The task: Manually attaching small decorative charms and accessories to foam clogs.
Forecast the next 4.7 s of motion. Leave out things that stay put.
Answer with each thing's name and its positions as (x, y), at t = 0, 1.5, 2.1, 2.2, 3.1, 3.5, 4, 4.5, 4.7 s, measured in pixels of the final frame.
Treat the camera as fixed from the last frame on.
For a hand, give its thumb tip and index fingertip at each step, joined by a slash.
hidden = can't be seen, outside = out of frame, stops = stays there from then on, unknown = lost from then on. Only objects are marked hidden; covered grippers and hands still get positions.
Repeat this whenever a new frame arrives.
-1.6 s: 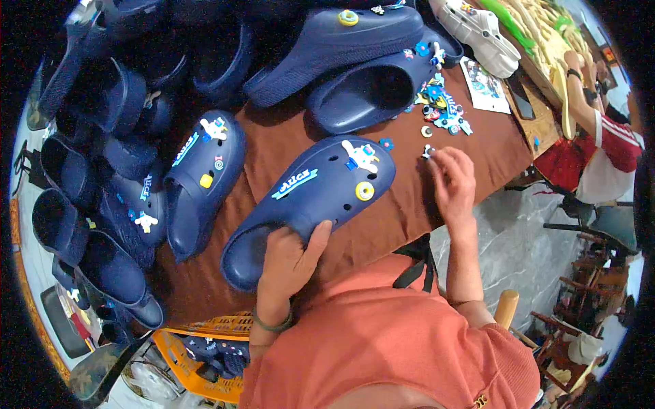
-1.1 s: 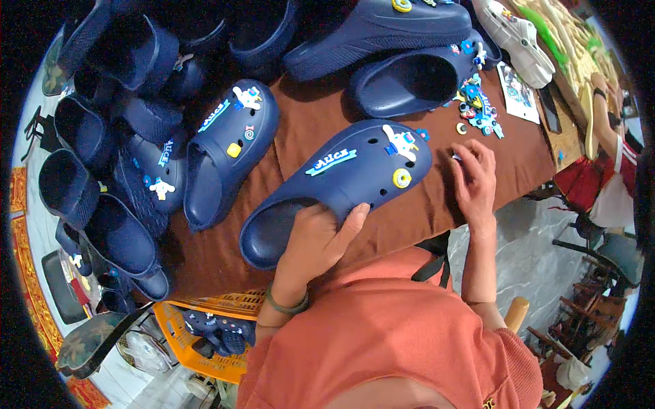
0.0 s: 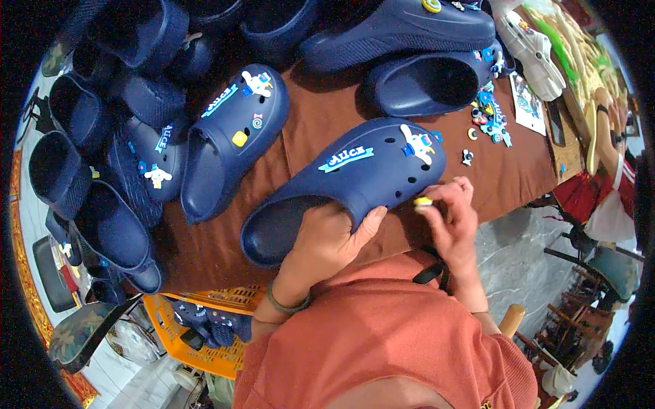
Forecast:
yellow ring charm: (423, 202) (413, 182) stops
left hand: (381, 215)/(374, 205) (382, 219)/(373, 209) (381, 212)/(375, 204) (380, 214)/(376, 205) (383, 224)/(383, 214) (384, 224)/(387, 209) (379, 224)/(386, 203) (379, 228)/(389, 208) (373, 229)/(385, 208)
right hand: (420, 206)/(429, 197) (417, 210)/(421, 177) (418, 212)/(414, 176) (412, 204)/(417, 170) (422, 189)/(421, 170) (422, 187)/(423, 174) (410, 185)/(421, 176) (419, 188)/(419, 174) (413, 187)/(416, 174)

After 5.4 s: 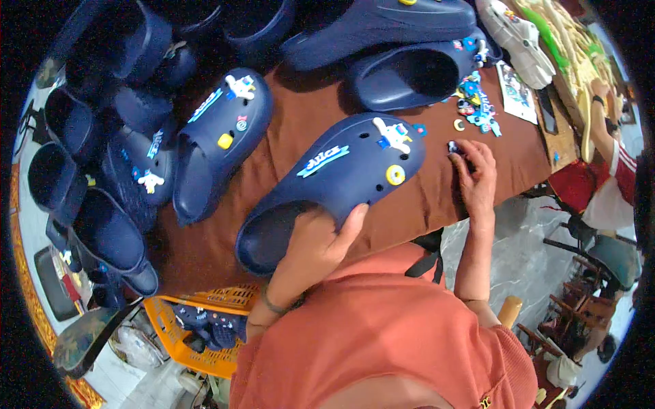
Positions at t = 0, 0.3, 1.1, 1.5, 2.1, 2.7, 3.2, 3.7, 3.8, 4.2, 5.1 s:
small black and white figure charm: (452, 147) (451, 154) (375, 198) (378, 199) (371, 201) (368, 197) (368, 199) (368, 199) (368, 199) (368, 199) hidden
left hand: (363, 211)/(358, 208) (339, 218)/(340, 195) (341, 219)/(341, 188) (341, 216)/(347, 194) (343, 212)/(349, 205) (366, 210)/(359, 199) (357, 211)/(365, 197) (307, 206)/(285, 191) (260, 204)/(235, 197) (257, 207)/(250, 210) (44, 272)/(40, 282)
right hand: (453, 156)/(460, 144) (451, 159)/(460, 148) (378, 210)/(381, 202) (378, 226)/(380, 208) (373, 226)/(370, 212) (371, 226)/(365, 210) (393, 208)/(390, 205) (399, 194)/(395, 190) (398, 194)/(397, 190) (399, 192)/(397, 189) (388, 196)/(386, 194)

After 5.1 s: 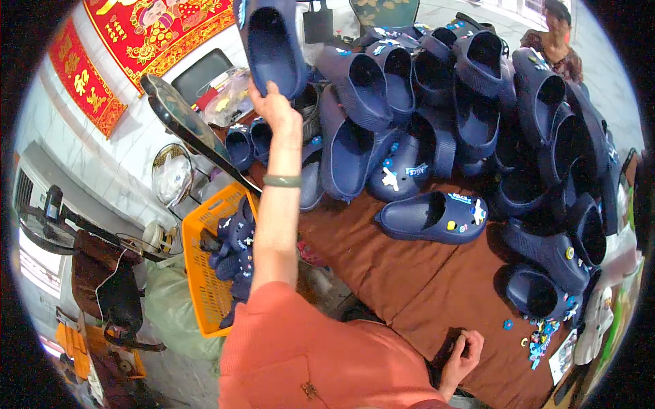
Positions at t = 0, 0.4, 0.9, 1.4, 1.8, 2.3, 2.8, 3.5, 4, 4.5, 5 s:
navy clog with one Alice banner: (272, 43) (286, 80) (289, 75) (304, 74) stops
navy clog with assorted charms: (537, 293) (537, 293) (537, 293) (537, 293) (537, 293) (544, 292) (542, 304) (525, 323) (464, 308) (459, 313) (458, 311)
navy clog with two Alice banners: (548, 254) (548, 254) (548, 254) (548, 254) (548, 254) (548, 254) (548, 254) (548, 254) (548, 254) (548, 254) (514, 266)
white rabbit charm: (572, 311) (572, 311) (572, 311) (572, 311) (572, 311) (572, 311) (572, 311) (572, 311) (572, 311) (493, 327) (491, 334)
left hand: (271, 79)/(255, 72) (261, 99)/(253, 90) (262, 78)/(267, 79) (278, 64)/(272, 57) (449, 281)/(466, 274) (504, 319)/(518, 304) (531, 325)/(531, 315) (509, 331)/(512, 328) (447, 330)/(456, 322) (464, 316)/(462, 323) (462, 321)/(461, 326)
right hand: (462, 338)/(463, 336) (460, 338)/(461, 336) (460, 337)/(461, 337) (448, 335)/(450, 332) (445, 333)/(448, 331) (444, 333)/(448, 331) (445, 333)/(448, 329) (444, 333)/(446, 329) (489, 352)/(497, 342) (489, 324)/(506, 318) (511, 309)/(543, 292)

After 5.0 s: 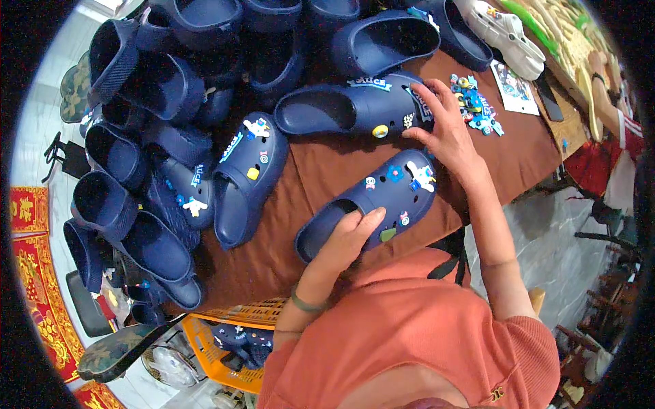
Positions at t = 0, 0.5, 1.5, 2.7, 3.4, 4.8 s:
navy clog with assorted charms: (366, 204) (364, 206) (364, 210) (360, 217) (362, 213) (367, 197)
white rabbit charm: (421, 176) (422, 164) hidden (446, 141) stops
blue flower charm: (395, 174) (395, 174) (395, 174) hidden (407, 182) hidden
pink swirl candy charm: (370, 183) (370, 183) (370, 183) (373, 187) (295, 150) (295, 150)
pink swirl candy charm: (404, 218) (404, 218) (404, 218) (404, 218) (404, 218) (402, 203)
left hand: (379, 210)/(388, 204) (379, 211)/(388, 203) (384, 216)/(392, 213) (381, 219)/(392, 208) (379, 209)/(392, 215) (369, 192)/(383, 199)
right hand: (410, 133)/(416, 85) (397, 184)/(403, 164) (413, 167)/(411, 152) (376, 194)/(369, 180) (386, 190)/(405, 187) (395, 212)/(401, 201)

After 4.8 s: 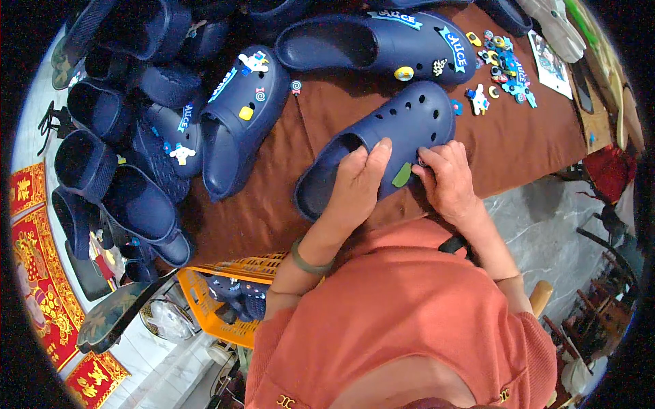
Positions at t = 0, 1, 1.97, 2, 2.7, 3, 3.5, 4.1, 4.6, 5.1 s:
pink swirl candy charm: (422, 161) (431, 175) hidden hidden hidden hidden hidden hidden hidden hidden
green leaf-shaped charm: (402, 175) (402, 175) (408, 184) (408, 184) (410, 185) (409, 187) (408, 184) (414, 180) (413, 184) (416, 178)
left hand: (383, 142)/(398, 153) (387, 138)/(406, 152) (385, 138)/(400, 164) (385, 138)/(400, 164) (384, 143)/(386, 169) (386, 140)/(385, 166) (394, 148)/(389, 170) (404, 160)/(391, 176) (402, 158)/(391, 172) (408, 187)/(389, 184)
right hand: (410, 170)/(420, 157) (414, 174)/(422, 162) (411, 187)/(417, 177) (412, 188)/(417, 178) (412, 191)/(418, 180) (410, 191)/(416, 181) (416, 186)/(423, 176) (421, 183)/(427, 172) (415, 185)/(423, 178) (423, 180)/(428, 173)

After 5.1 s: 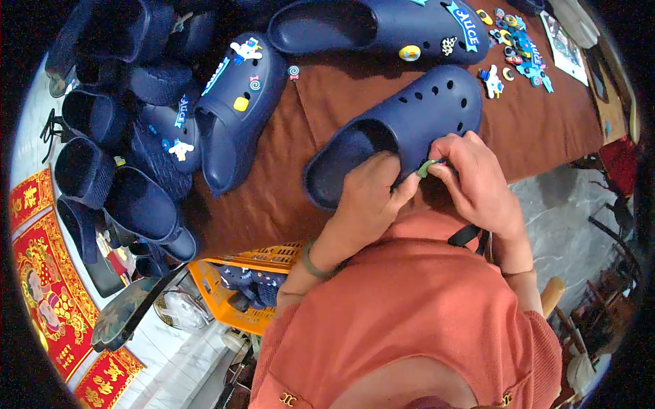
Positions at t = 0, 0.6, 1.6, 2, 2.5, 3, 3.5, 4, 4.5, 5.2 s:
navy clog with assorted charms: (397, 133) (410, 128) (410, 128) (410, 128) (396, 140) (380, 158) stops
white rabbit charm: (491, 81) (491, 81) (491, 81) (491, 81) (492, 69) (474, 127) (445, 134) (456, 106) (438, 114) (434, 109)
pink swirl candy charm: (294, 73) (294, 73) (445, 152) (484, 142) hidden hidden hidden hidden hidden hidden
green leaf-shaped charm: (426, 168) (500, 105) (488, 89) stops
left hand: (418, 177)/(397, 173) (354, 137)/(355, 128) (442, 159)/(436, 149) (439, 169)/(430, 160) (418, 181)/(395, 177) (407, 171)/(409, 154) (408, 171)/(411, 152) (410, 172)/(413, 152) (407, 181)/(409, 161) (402, 169)/(404, 166)
right hand: (434, 169)/(439, 162) (509, 109)/(508, 102) (434, 194)/(447, 163) (468, 147)/(481, 130) (501, 84)/(491, 59) (488, 121)/(476, 100) (443, 123)/(447, 109) (457, 125)/(463, 97) (457, 142)/(446, 114) (444, 136)/(440, 108)

